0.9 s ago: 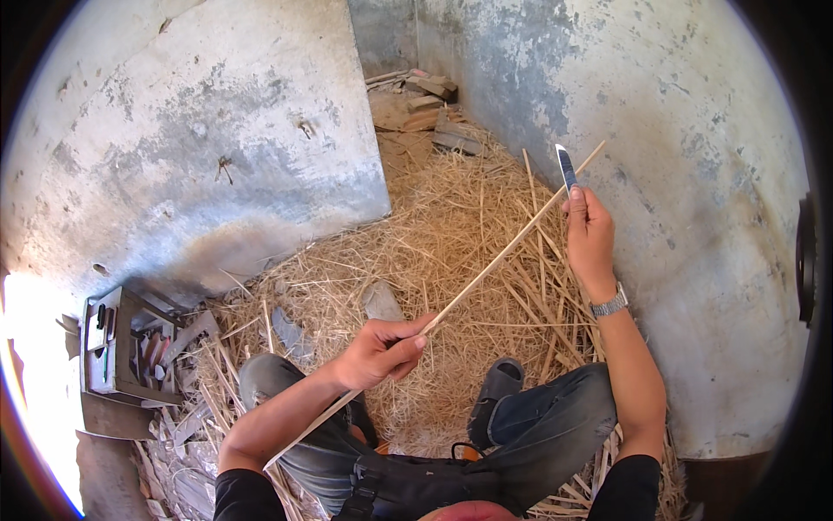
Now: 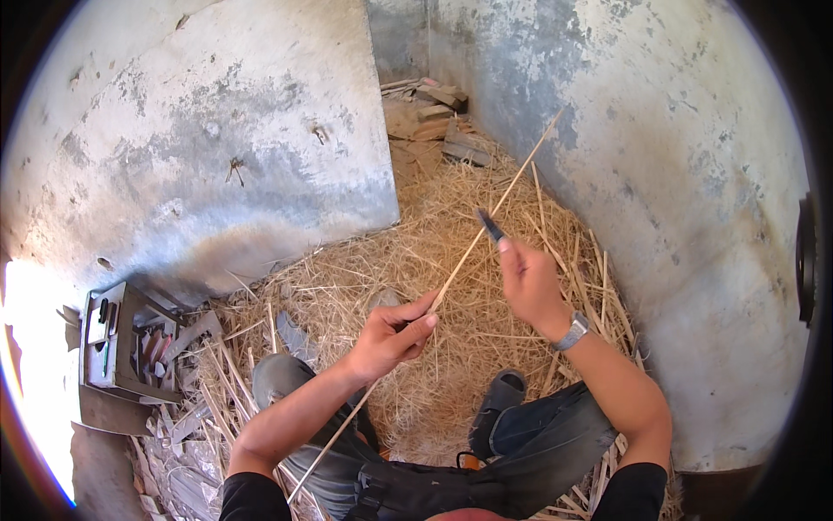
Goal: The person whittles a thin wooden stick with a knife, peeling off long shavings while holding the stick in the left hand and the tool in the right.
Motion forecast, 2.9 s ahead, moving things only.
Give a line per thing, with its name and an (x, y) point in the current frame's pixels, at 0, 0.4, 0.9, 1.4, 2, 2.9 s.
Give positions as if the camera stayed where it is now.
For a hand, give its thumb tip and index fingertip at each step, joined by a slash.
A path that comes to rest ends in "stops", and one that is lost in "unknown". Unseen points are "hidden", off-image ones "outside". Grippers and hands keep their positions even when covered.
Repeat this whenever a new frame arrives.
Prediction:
long thin wooden stick: (435, 306) (428, 294) (434, 296) (425, 287) (415, 285) (431, 295)
small knife with pink handle: (502, 242) (467, 264) (474, 273) (473, 260) (423, 279) (493, 215)
left hand: (434, 319)/(443, 290) (427, 303)/(439, 278) (442, 314)/(439, 278) (429, 299)/(429, 272) (421, 301)/(423, 271) (426, 307)/(445, 284)
right hand: (502, 246)/(507, 269) (468, 272)/(475, 290) (454, 286)/(454, 283) (456, 276)/(461, 280) (433, 280)/(444, 291) (498, 216)/(501, 240)

